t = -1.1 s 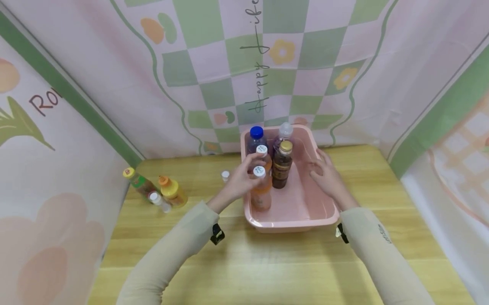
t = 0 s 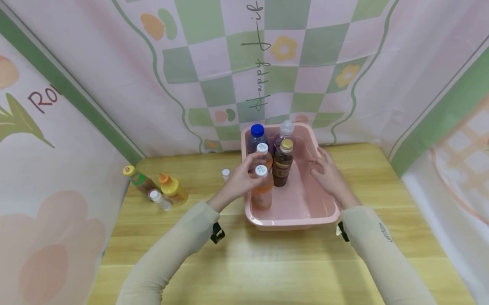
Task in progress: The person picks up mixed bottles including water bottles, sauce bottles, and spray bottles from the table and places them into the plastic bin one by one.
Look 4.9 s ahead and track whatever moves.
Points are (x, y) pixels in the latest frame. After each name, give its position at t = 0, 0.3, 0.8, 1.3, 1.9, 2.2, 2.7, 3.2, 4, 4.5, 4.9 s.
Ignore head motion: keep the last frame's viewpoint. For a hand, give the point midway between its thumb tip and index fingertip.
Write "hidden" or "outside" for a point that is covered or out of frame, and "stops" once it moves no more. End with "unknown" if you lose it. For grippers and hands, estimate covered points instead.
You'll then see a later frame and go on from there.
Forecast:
left hand: (275, 166) (276, 166) (270, 162) (246, 151) (182, 141) (147, 144) (127, 154) (127, 162) (136, 165) stops

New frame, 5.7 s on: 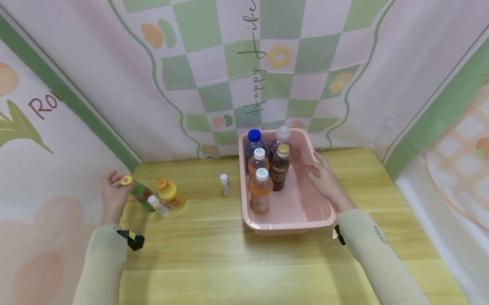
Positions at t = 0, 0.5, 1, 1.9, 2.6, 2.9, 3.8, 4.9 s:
green-labelled sauce bottle with yellow cap: (139, 192) (139, 193) (136, 194) (122, 179) (142, 169) (151, 169) (219, 177) (262, 194)
left hand: (135, 177) (135, 176) (129, 180) (102, 156) (119, 138) (134, 135) (212, 147) (272, 171)

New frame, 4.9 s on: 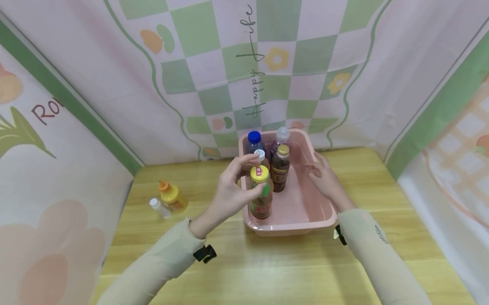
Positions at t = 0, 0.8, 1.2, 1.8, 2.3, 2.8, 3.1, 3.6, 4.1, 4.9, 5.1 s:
green-labelled sauce bottle with yellow cap: (261, 195) (263, 208) (264, 212) (263, 213) stops
left hand: (271, 172) (278, 196) (278, 204) (278, 206) (279, 205) (278, 206) (275, 202) (248, 182) (205, 167) (170, 174) (171, 176)

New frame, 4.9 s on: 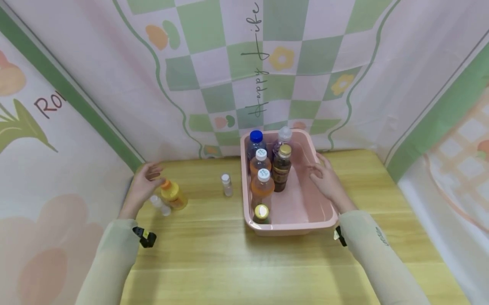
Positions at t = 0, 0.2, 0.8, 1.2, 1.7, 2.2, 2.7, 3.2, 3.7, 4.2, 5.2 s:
yellow squeeze bottle with orange nozzle: (173, 195) (173, 195) (174, 195) (174, 195) (174, 194) (177, 195) (181, 196) (185, 181) (194, 167) (221, 159) (285, 176)
left hand: (172, 171) (172, 173) (176, 178) (177, 180) (177, 180) (178, 181) (180, 179) (181, 164) (189, 148) (213, 132) (295, 148)

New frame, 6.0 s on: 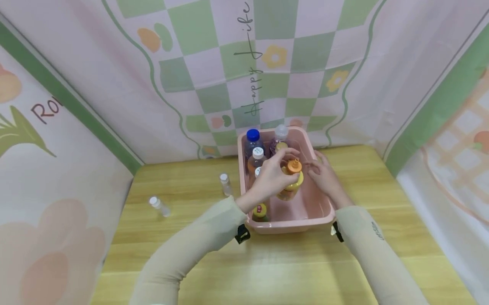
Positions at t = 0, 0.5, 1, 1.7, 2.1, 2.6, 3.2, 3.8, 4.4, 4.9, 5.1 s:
yellow squeeze bottle with orange nozzle: (290, 183) (291, 185) (294, 190) (288, 193) stops
left hand: (309, 164) (309, 168) (309, 172) (304, 167) (304, 169) (308, 174) (311, 179) (301, 174) (260, 152) (243, 156) (238, 158)

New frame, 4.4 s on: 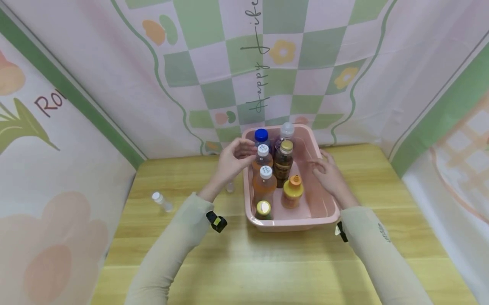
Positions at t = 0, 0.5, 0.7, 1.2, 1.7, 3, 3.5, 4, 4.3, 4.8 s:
small clear bottle with white cap: (230, 186) (230, 186) (230, 186) (230, 186) (230, 186) (226, 184) (217, 169) (221, 158) (230, 156) (246, 159)
left hand: (265, 150) (247, 154) (242, 155) (236, 164) (235, 169) (233, 170) (222, 155) (225, 140) (235, 136) (253, 138)

